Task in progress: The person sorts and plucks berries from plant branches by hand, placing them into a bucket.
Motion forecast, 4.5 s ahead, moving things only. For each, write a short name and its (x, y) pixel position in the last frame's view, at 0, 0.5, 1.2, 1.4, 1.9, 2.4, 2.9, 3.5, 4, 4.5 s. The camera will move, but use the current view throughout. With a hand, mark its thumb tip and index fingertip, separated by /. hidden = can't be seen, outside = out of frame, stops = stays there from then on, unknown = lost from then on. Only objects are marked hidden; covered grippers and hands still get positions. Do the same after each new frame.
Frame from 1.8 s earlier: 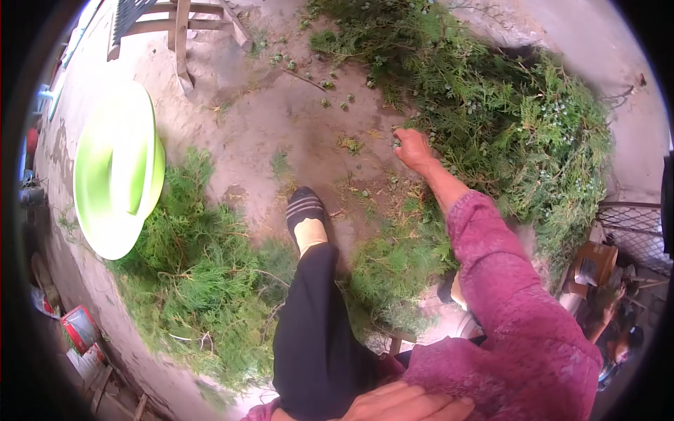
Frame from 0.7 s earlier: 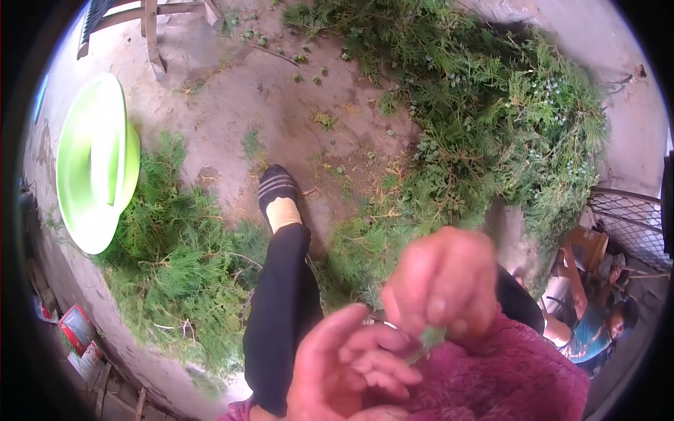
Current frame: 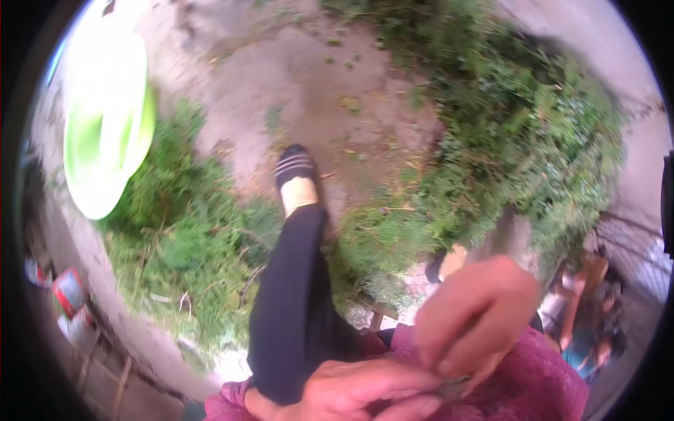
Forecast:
handful of green cypress berries: (453, 387) (436, 381) (421, 183) (418, 167) (413, 144) (407, 153) (400, 165) (432, 343) (428, 354) (454, 330)
left hand: (431, 406)/(433, 381) (419, 416)/(411, 407) (419, 410)/(431, 363) (424, 410)/(437, 367) (428, 412)/(441, 373) (435, 407)/(445, 373) (437, 405)/(443, 367) (417, 387)/(389, 313) (422, 383)/(411, 370) (425, 395)/(403, 343)
right hand: (451, 388)/(445, 375) (415, 389)/(407, 372) (415, 121)/(417, 124) (415, 122)/(419, 122) (412, 131)/(415, 131) (402, 156)/(402, 149) (404, 158)/(401, 156) (445, 351)/(424, 327) (436, 351)/(423, 331) (459, 330)/(455, 318)

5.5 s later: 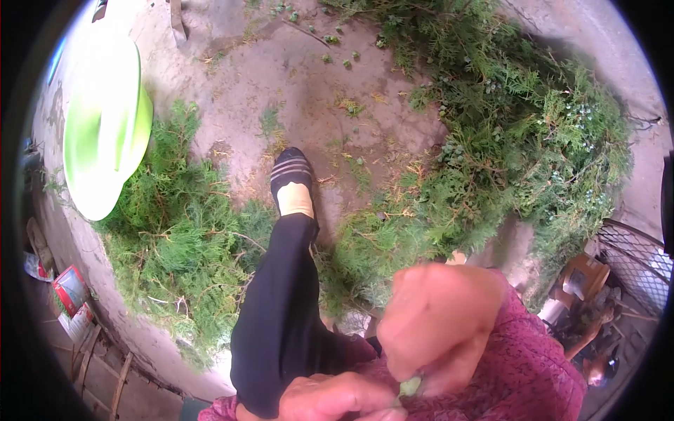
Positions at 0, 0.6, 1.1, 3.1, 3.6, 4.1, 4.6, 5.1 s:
handful of green cypress berries: (410, 386) hidden hidden (368, 73) (367, 59) (462, 300) outside outside
left hand: (412, 419)/(400, 407) (397, 417)/(397, 391) (407, 412)/(404, 389) unknown
right hand: (423, 394)/(415, 371) (357, 165)/(360, 156) (363, 135)/(364, 137) (366, 54)/(359, 59) (363, 52)/(366, 52) (471, 291)/(454, 289) outside outside

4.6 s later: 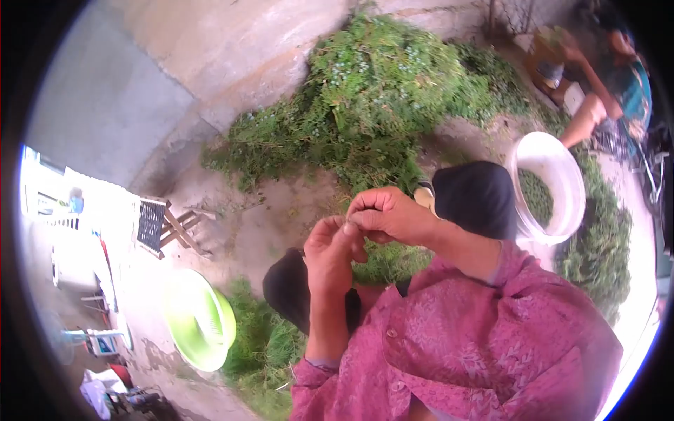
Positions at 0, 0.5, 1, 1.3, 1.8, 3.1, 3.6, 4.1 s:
handful of green cypress berries: (348, 219) (517, 201) (481, 199) (445, 176) hidden hidden hidden hidden
small green cypress sprig: hidden hidden hidden hidden hidden hidden (377, 152) (370, 133)
left hand: (348, 224)/(349, 223) (473, 220)/(470, 224) (484, 207)/(473, 204) (448, 183)/(443, 191) (353, 204)/(351, 198) (335, 179)/(328, 173) (379, 158)/(379, 162) (365, 132)/(367, 136)
right hand: (353, 218)/(351, 224) (526, 194)/(519, 197) (487, 201)/(479, 207) (453, 171)/(447, 179) (559, 166)/(558, 155) (388, 202)/(390, 201) (384, 139)/(380, 146) (378, 128)/(375, 124)

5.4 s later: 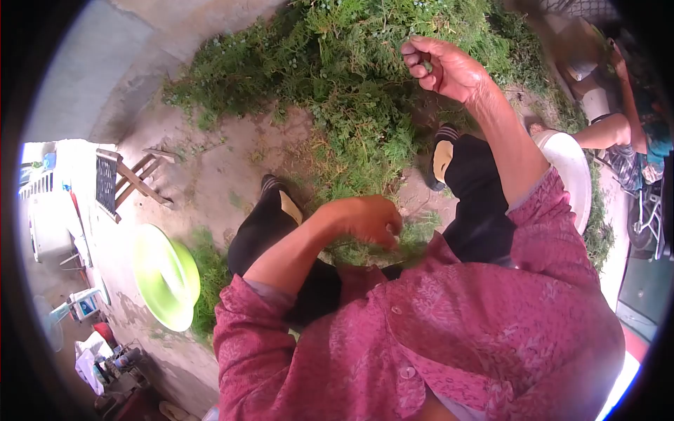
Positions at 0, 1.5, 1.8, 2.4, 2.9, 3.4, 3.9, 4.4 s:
cypress branch with berries: hidden (335, 67) (321, 50) (311, 57) (291, 50) (293, 74) stops
left hand: (389, 227)/(393, 218) (287, 149)/(275, 139) (349, 104)/(323, 73) (292, 53)/(298, 48) (222, 67)/(246, 47) (231, 73)/(249, 57) (237, 69)/(257, 58) (248, 67)/(254, 63)
right hand: (412, 40)/(408, 53) (352, 42)/(358, 48) (349, 34)/(358, 43) (398, 11)/(387, 17) (373, 72)/(366, 69) (332, 99)/(322, 86) (343, 85)/(329, 75) (343, 74)/(324, 77)

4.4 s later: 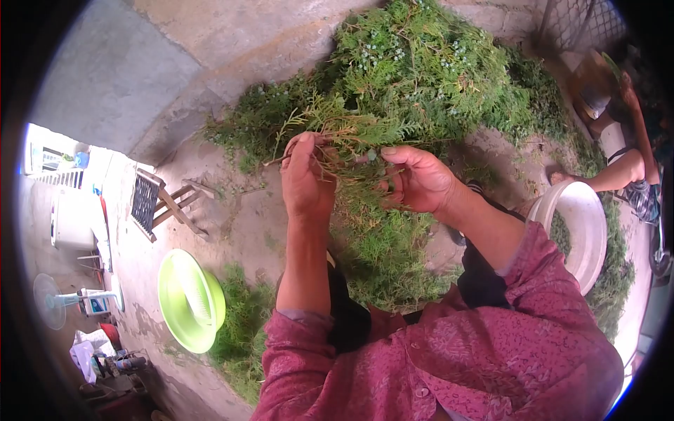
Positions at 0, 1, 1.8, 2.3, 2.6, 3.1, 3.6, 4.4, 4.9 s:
cypress branch with berries: (345, 149) (350, 150) (308, 143) (329, 142) (338, 144) (338, 141) (322, 143) (351, 160) (354, 166)
handful of blue-green cypress berries: hidden hidden hidden hidden hidden hidden (433, 155) (414, 180) (411, 173)
left hand: (304, 138)/(309, 135) (323, 145)/(328, 144) (269, 143)/(274, 148) (291, 142)/(294, 147) (302, 140)/(306, 143) (300, 138)/(308, 145) (269, 146)/(282, 152) (299, 158)/(310, 165) (308, 167)/(329, 138)
right hand: (382, 154)/(367, 154) (367, 169)/(364, 164) (388, 197)/(380, 201) (366, 195)/(364, 191) (342, 173)/(342, 173) (349, 211)/(358, 233) (424, 127)/(404, 140) (389, 169)/(375, 153) (402, 152)/(392, 169)

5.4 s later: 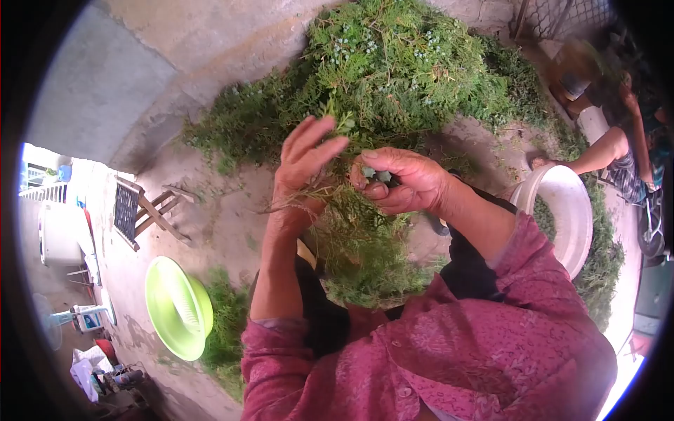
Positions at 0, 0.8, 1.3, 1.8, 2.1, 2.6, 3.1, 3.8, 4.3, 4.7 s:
cypress branch with berries: (342, 200) (256, 147) (305, 148) (309, 149) (302, 153) (293, 157) (292, 161) (281, 159) (288, 153) (283, 165)
handful of blue-green cypress berries: (379, 176) (409, 166) (393, 160) (380, 160) (380, 146) (367, 170) (354, 170) hidden hidden hidden
left hand: (336, 171)/(339, 141) (268, 151)/(271, 155) (304, 173)/(314, 162) (306, 179)/(315, 169) (296, 165)/(308, 155) (280, 152)/(290, 150) (289, 162)/(299, 163) (268, 147)/(281, 150) (283, 147)/(298, 149) (286, 151)/(300, 157)
right hand: (369, 150)/(360, 180) (397, 147)/(386, 159) (377, 138)/(369, 144) (361, 139)/(355, 140) (360, 154)/(363, 153) (356, 153)/(343, 151) (338, 156)/(333, 150) (564, 200)/(569, 183) (479, 147)/(465, 154) (315, 180)/(326, 164)

